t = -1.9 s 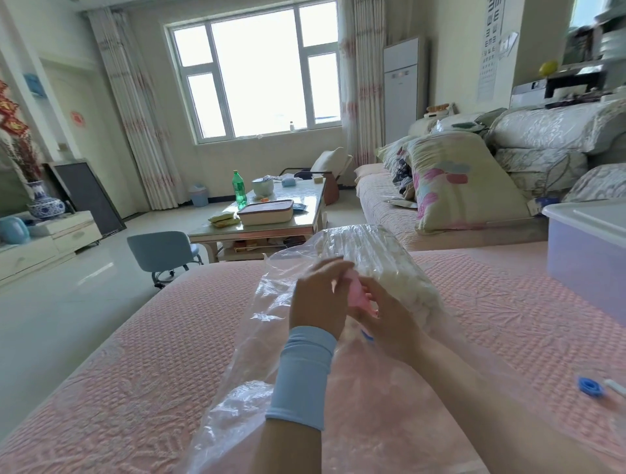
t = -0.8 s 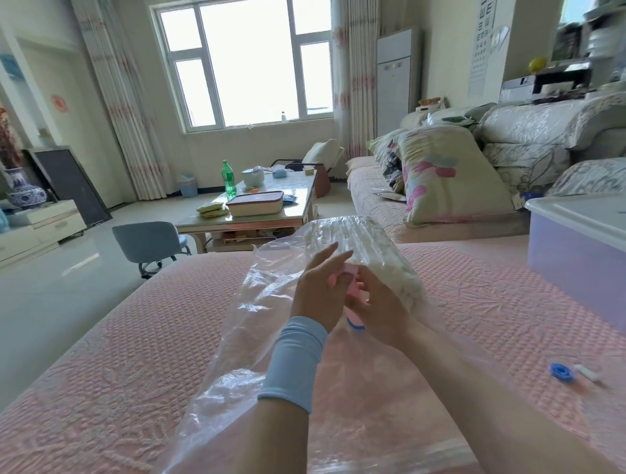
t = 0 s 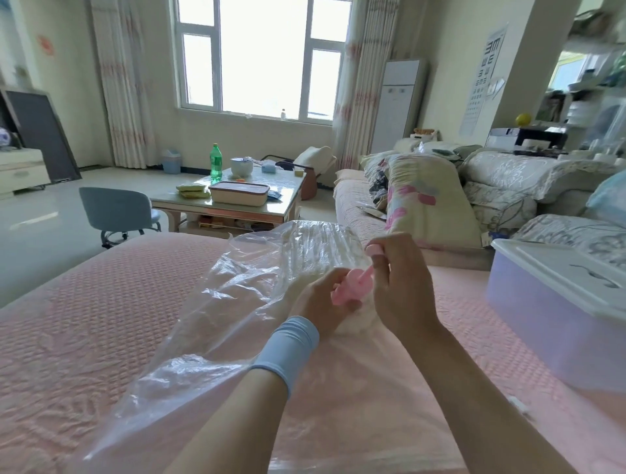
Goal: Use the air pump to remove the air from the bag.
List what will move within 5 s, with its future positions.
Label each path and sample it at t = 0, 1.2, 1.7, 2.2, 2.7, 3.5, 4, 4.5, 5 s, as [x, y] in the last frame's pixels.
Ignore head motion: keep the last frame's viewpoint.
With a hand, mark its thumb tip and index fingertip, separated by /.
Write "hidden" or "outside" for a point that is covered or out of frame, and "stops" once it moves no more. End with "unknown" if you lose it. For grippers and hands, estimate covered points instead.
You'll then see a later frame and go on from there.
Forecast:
right hand: [379, 250]/[370, 251] [410, 227]/[391, 199] [404, 225]/[382, 201] [403, 221]/[383, 202] [382, 230]/[365, 219] [371, 268]/[355, 251] [388, 249]/[371, 226] [398, 232]/[380, 216] [399, 229]/[380, 211]

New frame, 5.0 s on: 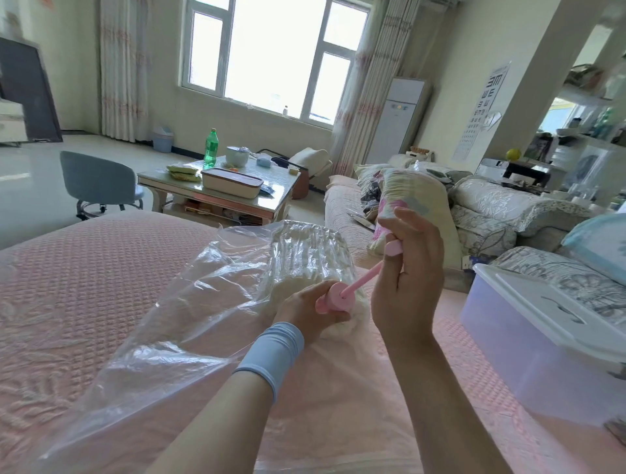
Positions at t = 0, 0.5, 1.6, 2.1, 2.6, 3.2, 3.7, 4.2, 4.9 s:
left hand: [351, 313]/[347, 287] [351, 325]/[349, 290] [351, 329]/[350, 294] [348, 325]/[345, 292] [349, 324]/[346, 292] [351, 325]/[346, 294] [349, 323]/[345, 291] [350, 325]/[347, 293] [349, 320]/[347, 297]
right hand: [401, 241]/[384, 221] [384, 241]/[369, 223] [394, 258]/[378, 233] [394, 246]/[378, 221] [401, 236]/[385, 211] [389, 259]/[373, 232] [397, 245]/[382, 220] [401, 238]/[388, 218] [359, 292]/[344, 272]

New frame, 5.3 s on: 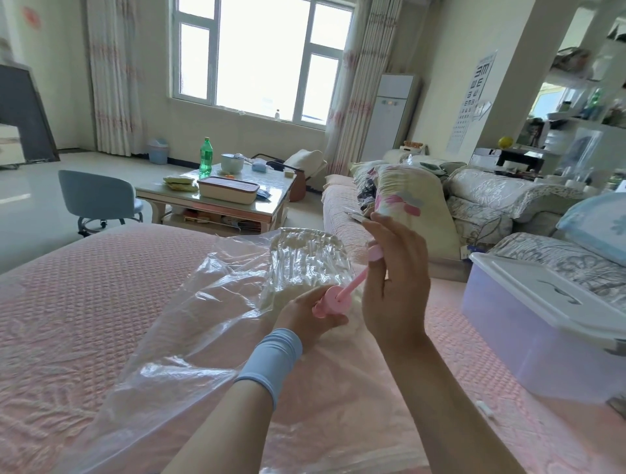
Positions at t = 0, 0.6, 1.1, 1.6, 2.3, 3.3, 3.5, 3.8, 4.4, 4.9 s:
pink hand air pump: [336, 300] [336, 301] [337, 300] [336, 299] [336, 300] [335, 301] [325, 304] [321, 301] [311, 291] [316, 294]
left hand: [347, 320]/[342, 291] [348, 319]/[343, 292] [349, 319]/[343, 290] [348, 319]/[342, 289] [348, 316]/[344, 292] [348, 319]/[342, 292] [337, 320]/[342, 292] [308, 269]/[321, 256] [318, 257]/[320, 257] [311, 272]/[317, 269]
right hand: [383, 242]/[370, 221] [376, 253]/[363, 233] [386, 238]/[372, 217] [387, 232]/[373, 214] [355, 281]/[342, 261] [382, 244]/[370, 220] [340, 295]/[322, 272] [313, 305]/[350, 247] [291, 294]/[304, 282] [293, 295]/[300, 282]

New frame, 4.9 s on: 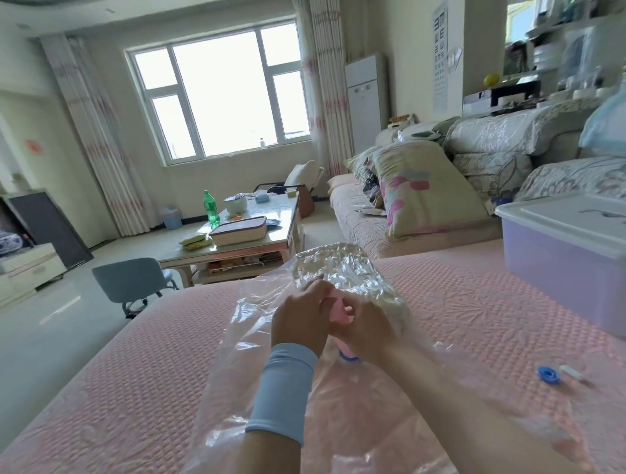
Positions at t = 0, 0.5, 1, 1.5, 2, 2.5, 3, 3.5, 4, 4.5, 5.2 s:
pink hand air pump: [340, 315] [337, 314] [337, 317] [332, 314] [323, 316] [322, 317] [326, 316] [330, 316] [334, 317] [335, 319] [330, 319]
left hand: [328, 296]/[333, 289] [325, 292]/[336, 281] [320, 289]/[330, 278] [312, 267]/[320, 261] [288, 251]/[296, 244] [273, 240]/[285, 236] [290, 244]/[299, 245] [308, 261]/[317, 259] [317, 277]/[326, 278] [319, 281]/[328, 282] [309, 259]/[317, 259]

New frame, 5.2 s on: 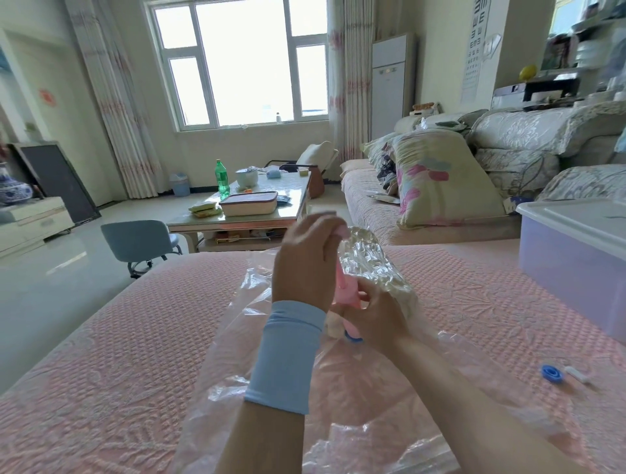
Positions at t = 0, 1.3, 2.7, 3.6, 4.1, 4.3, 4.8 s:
left hand: [334, 228]/[342, 230] [326, 204]/[335, 202] [346, 284]/[356, 282] [320, 212]/[328, 206] [334, 213]/[340, 215] [331, 228]/[339, 223] [325, 203]/[332, 202]

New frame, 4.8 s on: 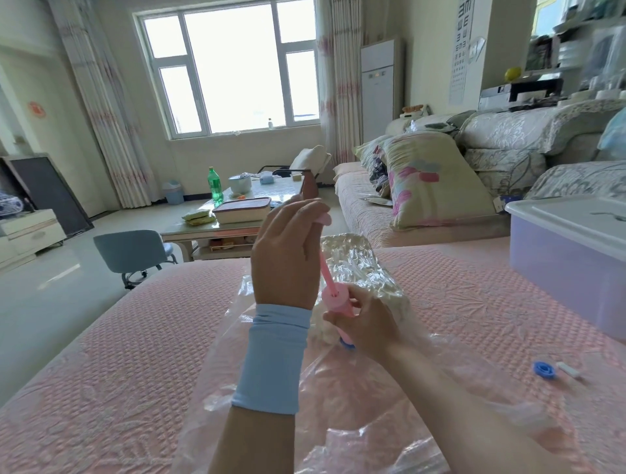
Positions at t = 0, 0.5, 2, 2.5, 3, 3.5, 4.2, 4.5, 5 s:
pink hand air pump: [337, 299] [338, 298] [348, 303] [356, 316] [365, 298] [361, 307] [362, 302] stops
left hand: [312, 211]/[320, 210] [323, 218]/[329, 220] [341, 254]/[348, 252] [332, 327]/[355, 294] [383, 312]/[372, 284] [381, 311]/[371, 288] [375, 318]/[365, 289] [383, 316]/[372, 291] [383, 318]/[372, 290]
right hand: [322, 316]/[328, 290] [325, 314]/[329, 286] [330, 314]/[335, 294] [351, 297]/[353, 288] [367, 266]/[363, 267] [369, 289]/[356, 284] [374, 248]/[359, 247] [373, 283]/[359, 281] [379, 247]/[365, 243]

